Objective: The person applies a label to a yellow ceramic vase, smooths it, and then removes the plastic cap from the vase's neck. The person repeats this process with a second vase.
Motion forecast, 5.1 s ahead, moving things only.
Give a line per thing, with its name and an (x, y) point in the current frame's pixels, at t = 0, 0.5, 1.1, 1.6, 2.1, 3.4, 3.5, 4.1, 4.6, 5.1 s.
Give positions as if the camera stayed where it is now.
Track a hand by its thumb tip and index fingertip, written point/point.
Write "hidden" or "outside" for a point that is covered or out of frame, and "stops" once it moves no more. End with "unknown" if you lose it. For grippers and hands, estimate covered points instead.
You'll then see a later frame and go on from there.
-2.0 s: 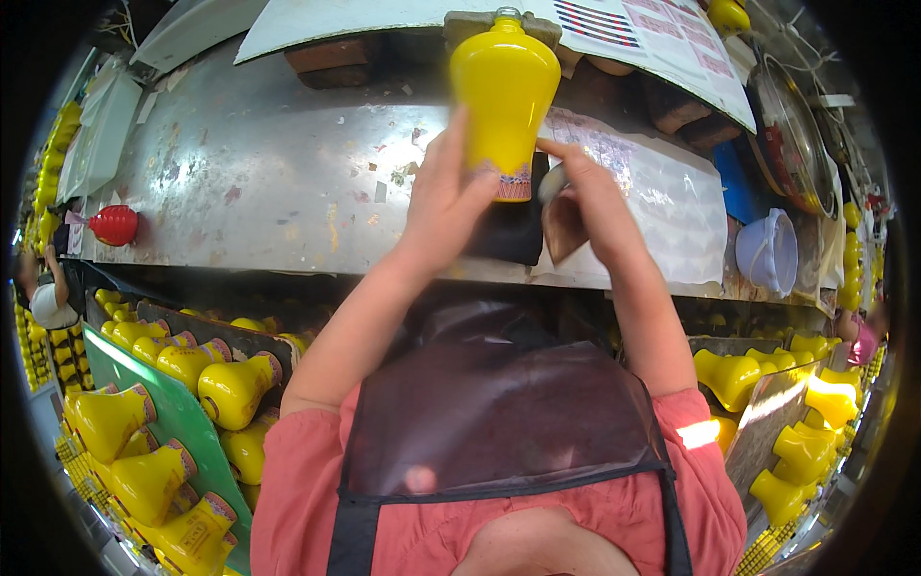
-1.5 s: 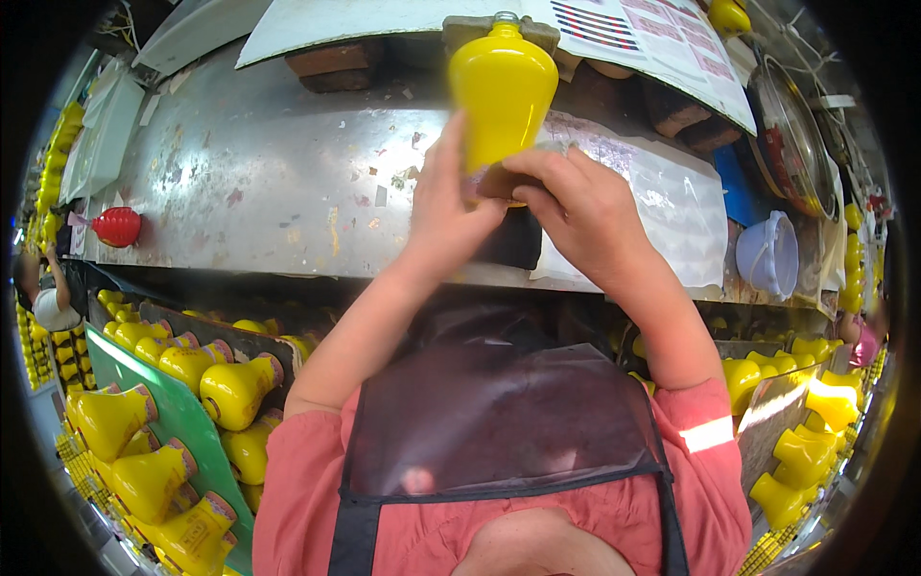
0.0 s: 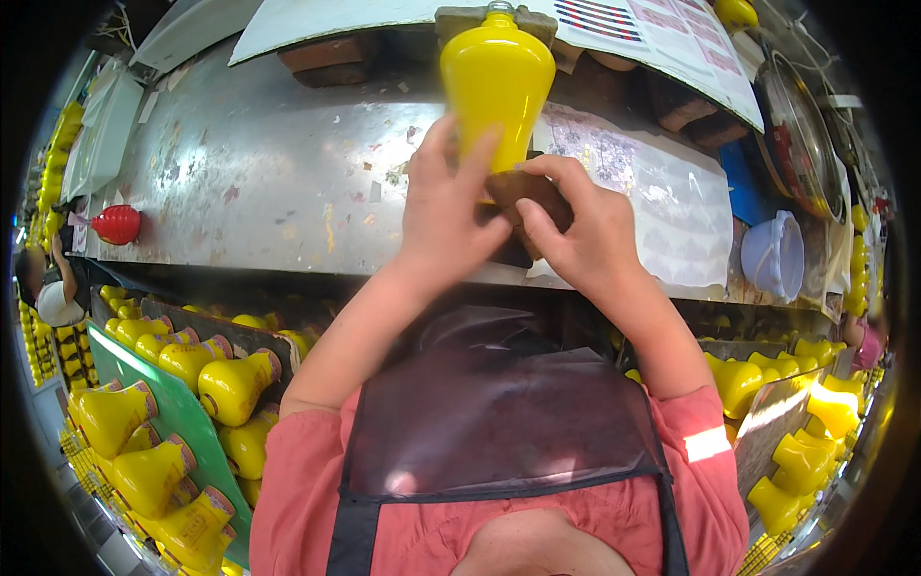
flat brown scraper: (527, 202) (545, 165) (544, 222) (512, 178) (470, 180) (533, 214) (528, 215) (548, 220) (527, 223) (542, 194)
left hand: (496, 201)/(485, 124) (491, 199)/(465, 117) (478, 193)/(464, 116) (493, 188)/(458, 113) (497, 197)/(458, 120) (491, 187)/(466, 100) (490, 185)/(460, 97) (493, 201)/(481, 112) (489, 187)/(467, 101) (488, 194)/(456, 100)
right hand: (534, 190)/(539, 154) (533, 180)/(532, 147) (545, 205)/(554, 181) (531, 181)/(527, 150) (497, 172)/(485, 151) (541, 193)/(546, 169) (536, 195)/(541, 172) (556, 190)/(564, 178) (541, 200)/(547, 181) (546, 187)/(557, 164)

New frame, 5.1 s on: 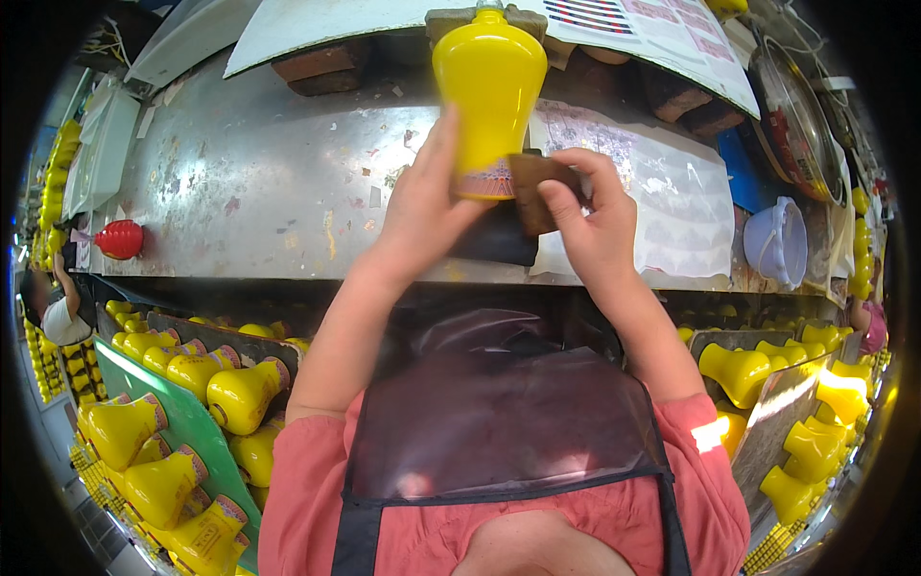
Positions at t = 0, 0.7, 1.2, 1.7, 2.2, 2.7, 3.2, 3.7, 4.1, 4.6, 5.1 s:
yellow ceramic vase: (489, 99) (491, 98) (491, 98) (475, 88) (477, 88) (482, 91) (474, 84) (468, 83) (471, 86) (477, 89) (482, 90)
flat brown scraper: (540, 192) (496, 174) (515, 126) (501, 187) (468, 142) (461, 154) (488, 146) (492, 140) (498, 116) (529, 122) (507, 129)
left hand: (487, 194)/(450, 102) (486, 190)/(454, 108) (494, 194)/(457, 110) (454, 170)/(425, 108) (472, 183)/(435, 110) (481, 194)/(441, 115) (435, 160)/(444, 120) (414, 162)/(440, 129) (427, 171)/(457, 149) (442, 175)/(466, 151) (462, 178)/(476, 153)
right hand: (543, 185)/(554, 161) (524, 183)/(510, 173) (533, 139)/(510, 112) (500, 178)/(474, 143) (484, 140)/(454, 108) (487, 139)/(472, 117) (509, 128)/(503, 84) (504, 130)/(508, 93) (503, 110)/(517, 77) (536, 113)/(552, 79) (519, 122)/(517, 95)

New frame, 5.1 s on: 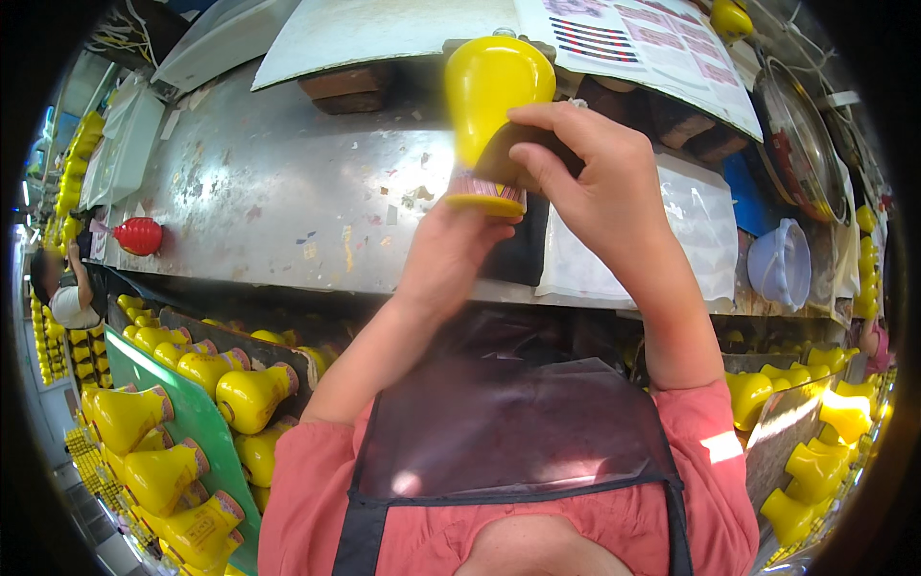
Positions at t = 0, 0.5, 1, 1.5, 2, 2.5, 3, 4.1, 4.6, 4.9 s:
yellow ceramic vase: (495, 118) (493, 119) (505, 137) (504, 137) (501, 136) (497, 141) (493, 147) (507, 136) stops
flat brown scraper: (515, 156) (566, 158) (568, 180) (501, 241) (528, 191) (643, 165) (648, 100) (700, 151) (660, 157) (631, 162)
translucent label with Chinese characters: (655, 36) (655, 36) (655, 36) (655, 36) (655, 36) (655, 36) (652, 34) (665, 84) (498, 91) (517, 117)
left hand: (474, 200)/(489, 177) (467, 198)/(485, 181) (495, 232)/(476, 176) (488, 213)/(472, 145) (497, 206)/(438, 111) (495, 148)/(481, 114) (487, 163)/(473, 124) (501, 148)/(469, 96) (486, 109)/(450, 75) (517, 108)/(478, 62)
right hand: (526, 149)/(525, 124) (571, 151)/(579, 119) (570, 189)/(581, 170) (531, 266)/(509, 255) (538, 206)/(533, 174) (656, 130)/(641, 133) (644, 51)/(639, 43) (670, 82)/(670, 97) (533, 166)/(508, 130) (527, 219)/(525, 202)

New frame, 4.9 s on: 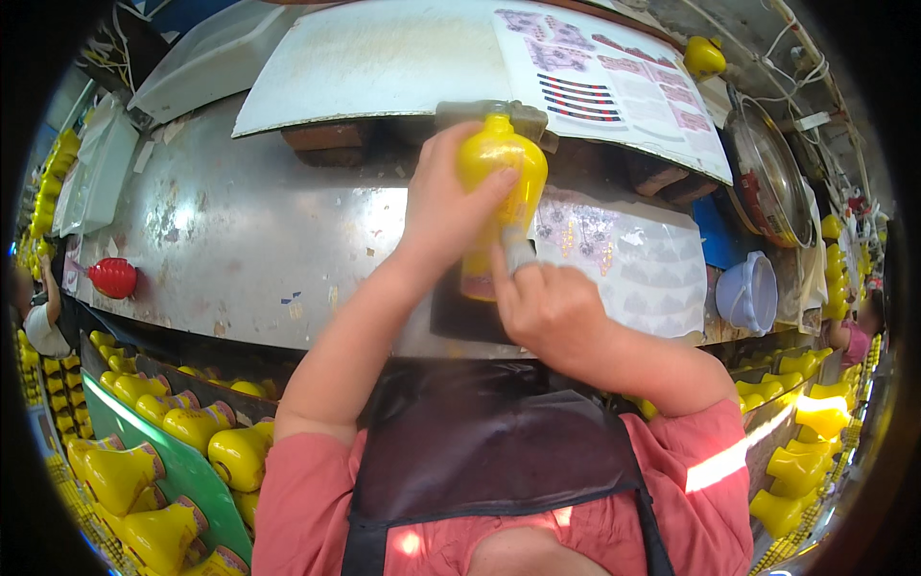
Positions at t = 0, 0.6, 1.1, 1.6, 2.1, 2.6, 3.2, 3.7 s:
flat brown scraper: (613, 226) (547, 247) (529, 297) (558, 300) (531, 304) (546, 295) (541, 255) (539, 251)
translucent label with Chinese characters: (511, 190) (501, 190) (492, 194) (497, 185) (499, 189) (502, 190) (499, 199) (499, 200)
left hand: (508, 177)/(468, 123) (507, 235)/(439, 165) (468, 232)/(436, 170) (450, 224)/(432, 176) (478, 218)/(440, 166) (464, 211)/(432, 160) (491, 231)/(478, 159) (502, 233)/(473, 153)
right hand: (516, 287)/(515, 271) (510, 180)/(490, 138) (512, 240)/(546, 177) (530, 233)/(546, 178) (506, 229)/(541, 169) (526, 218)/(549, 173) (504, 175)/(525, 137) (507, 172)/(521, 127)

